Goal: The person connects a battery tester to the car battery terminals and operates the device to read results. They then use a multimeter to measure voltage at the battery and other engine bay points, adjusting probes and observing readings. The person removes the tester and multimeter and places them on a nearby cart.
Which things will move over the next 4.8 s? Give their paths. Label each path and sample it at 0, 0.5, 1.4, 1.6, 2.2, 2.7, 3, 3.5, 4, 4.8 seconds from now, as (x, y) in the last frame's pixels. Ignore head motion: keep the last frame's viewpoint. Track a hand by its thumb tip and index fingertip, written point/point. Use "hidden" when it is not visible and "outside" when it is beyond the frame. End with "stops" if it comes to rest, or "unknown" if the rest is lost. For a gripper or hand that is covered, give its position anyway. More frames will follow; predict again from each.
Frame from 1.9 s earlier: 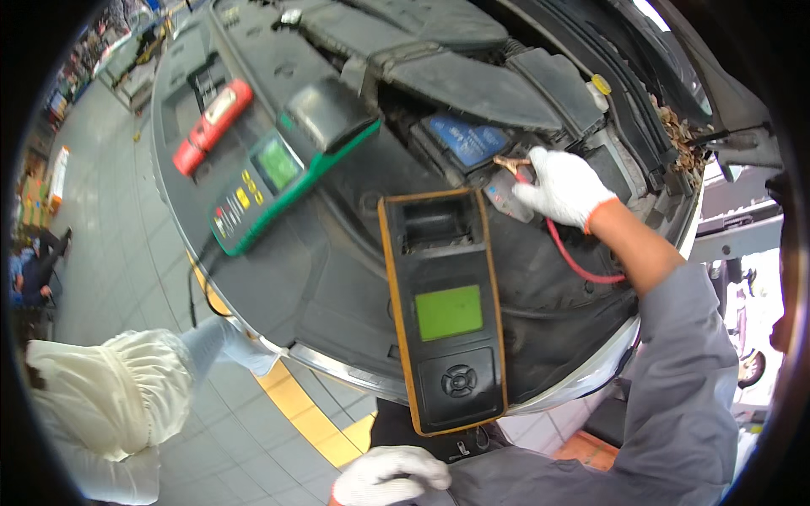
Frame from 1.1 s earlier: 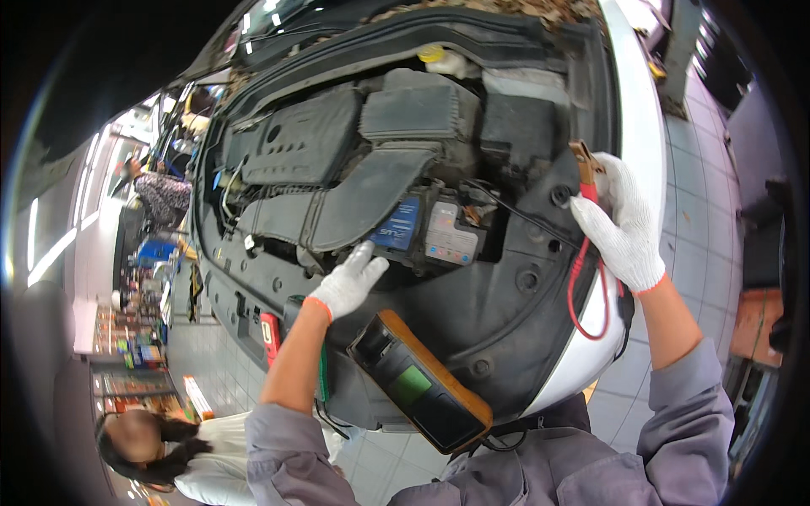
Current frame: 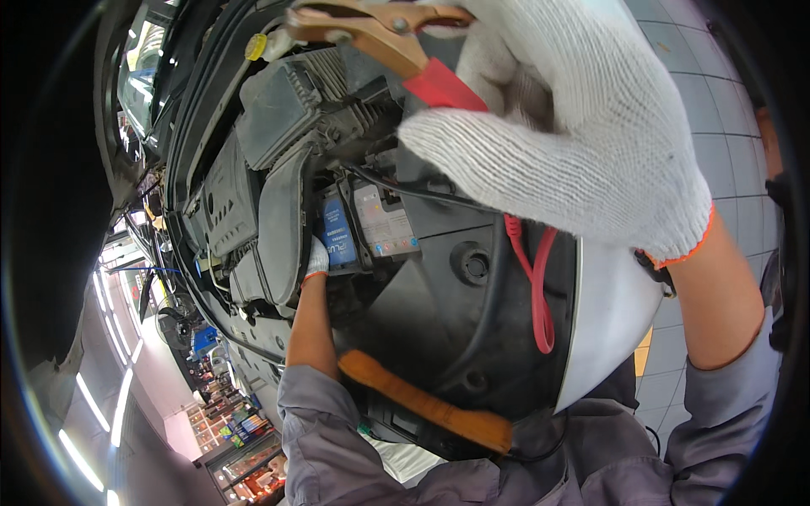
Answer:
orange and black battery tester: (424, 407) (424, 407) (424, 407) (424, 407) (424, 407) (424, 407) (424, 407) (424, 407) (424, 407) (453, 440)
red clamp with lead: (411, 57) (358, 191) hidden hidden hidden hidden hidden (327, 225) stops
left hand: (310, 215)/(297, 208) (304, 222)/(292, 214) (326, 214)/(312, 207) (327, 216)/(313, 207) (325, 216)/(315, 208) (327, 212)/(311, 203) (328, 211)/(314, 203) (342, 253)/(334, 249) (377, 421)/(369, 403) (404, 449)/(396, 410)
right hand: (445, 152)/(473, 76) (427, 196)/(413, 150) (348, 212)/(353, 205) (348, 212)/(352, 205) (343, 206)/(341, 191) (336, 206)/(333, 192) (366, 241)/(366, 220) (470, 442)/(454, 391) (504, 433)/(492, 372) (537, 494)/(503, 403)

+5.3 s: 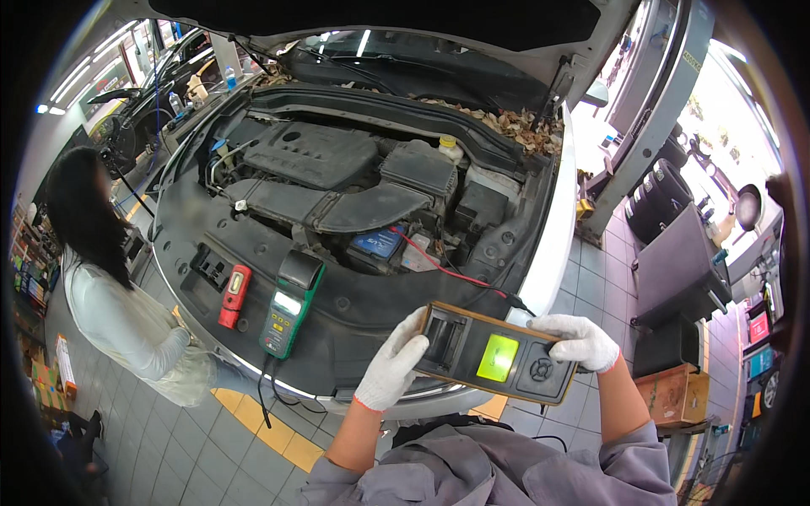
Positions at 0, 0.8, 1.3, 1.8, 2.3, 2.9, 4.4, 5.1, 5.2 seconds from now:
orange and black battery tester: (495, 354) (462, 303) (407, 279) (368, 258) (374, 249) (343, 245) (324, 243) (318, 264) (318, 266)
left hand: (422, 340)/(427, 312) (387, 319)/(418, 297) (399, 297)/(400, 282) (336, 291)/(347, 265) (343, 244)/(378, 235) (336, 250)/(361, 250) (342, 265)/(354, 269) (334, 285)/(348, 289) (333, 287)/(348, 290)
right hand: (552, 355)/(533, 327) (517, 289)/(495, 272) (432, 279)/(423, 270) (411, 288)/(402, 249) (434, 305)/(401, 266) (429, 307)/(410, 295) (432, 312)/(407, 306) stops

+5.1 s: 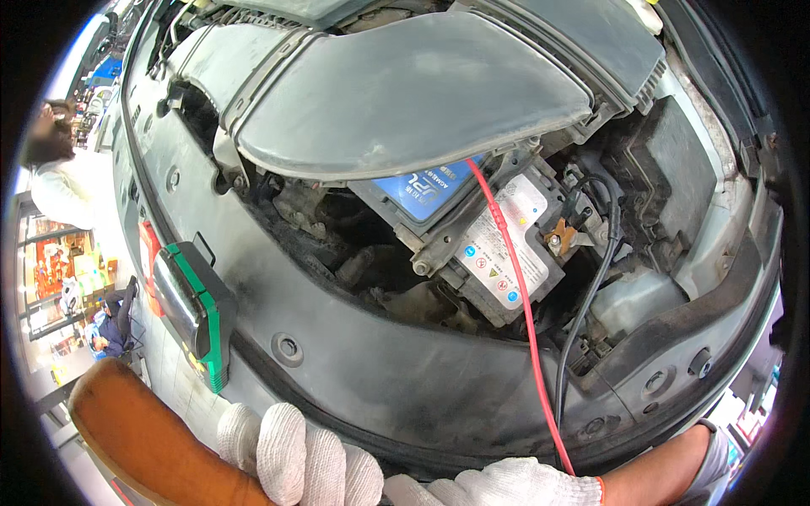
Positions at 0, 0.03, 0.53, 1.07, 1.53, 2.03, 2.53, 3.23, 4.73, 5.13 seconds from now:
orange and black battery tester: (152, 449) (153, 451) (143, 451) (171, 428) (225, 445) (234, 438) (265, 432) (282, 422) (251, 422) (262, 395)
red clamp with lead: (472, 164) (472, 164) (472, 164) (472, 164) (472, 164) (472, 164) (472, 164) (472, 164) (465, 111) (452, 159)
left hand: (222, 415)/(242, 465) (222, 416)/(243, 465) (219, 412)/(238, 451) (219, 376)/(238, 411) (224, 382)/(247, 413) (220, 382)/(249, 412) (218, 368)/(261, 388) (215, 362)/(276, 363) (189, 372)/(243, 342) (187, 375)/(249, 331)
right hand: outside/(401, 478) outside/(402, 479) outside/(404, 485) outside outside outside outside outside (441, 139)/(496, 104) (436, 219)/(495, 158)

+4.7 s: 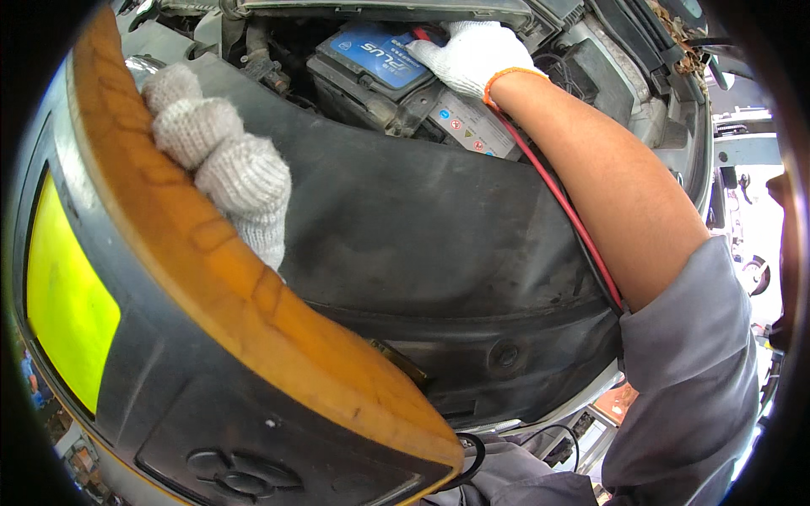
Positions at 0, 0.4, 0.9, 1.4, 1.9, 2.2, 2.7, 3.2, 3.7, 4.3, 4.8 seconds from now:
orange and black battery tester: (177, 329) (204, 247) (237, 236) (254, 239) (290, 232) (294, 232) (285, 235) (296, 229) (293, 231) (296, 224) (303, 224)
left hand: (97, 255)/(212, 124) (93, 255)/(231, 101) (99, 241)/(272, 86) (97, 271)/(274, 87) (96, 270)/(311, 73) (98, 264)/(319, 78) (97, 270)/(312, 75) (108, 252)/(309, 79) (101, 268)/(312, 74) (114, 256)/(307, 85) (115, 265)/(304, 93)
right hand: (409, 47)/(450, 35) (424, 69)/(461, 51) (437, 321)/(373, 196) (416, 380)/(380, 237) (427, 365)/(403, 233) (424, 373)/(400, 235) (431, 378)/(399, 238) (428, 363)/(398, 231) (435, 360)/(403, 230) (431, 368)/(402, 235) (430, 388)/(397, 233)

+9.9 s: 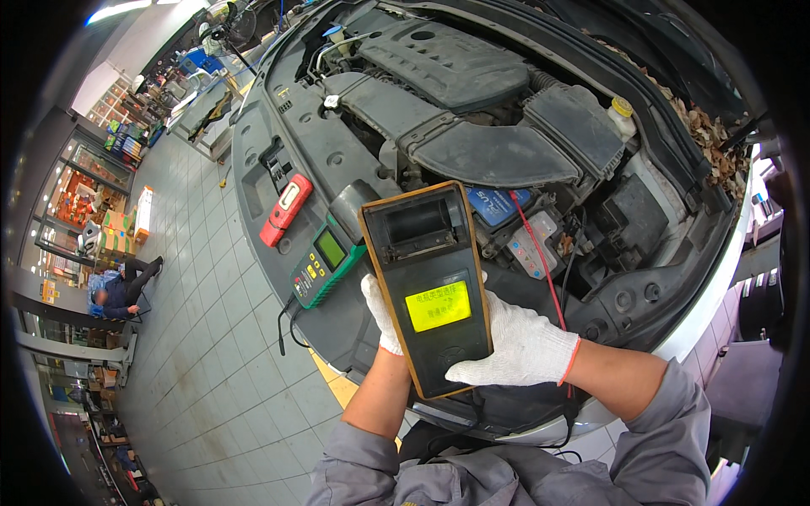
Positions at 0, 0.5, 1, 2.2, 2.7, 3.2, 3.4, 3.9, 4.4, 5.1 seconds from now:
left hand: (350, 273)/(438, 236) (349, 275)/(440, 236) (349, 272)/(439, 236) (349, 273)/(439, 236) (350, 271)/(442, 237) (352, 269)/(442, 238) (353, 268)/(441, 237) (355, 268)/(439, 240) (354, 270)/(441, 241) (364, 262)/(443, 240)
right hand: (454, 371)/(452, 301) (454, 372)/(452, 299) (451, 373)/(446, 298) (453, 375)/(448, 303) (459, 363)/(464, 311) (453, 381)/(453, 308) (455, 380)/(459, 308) stops

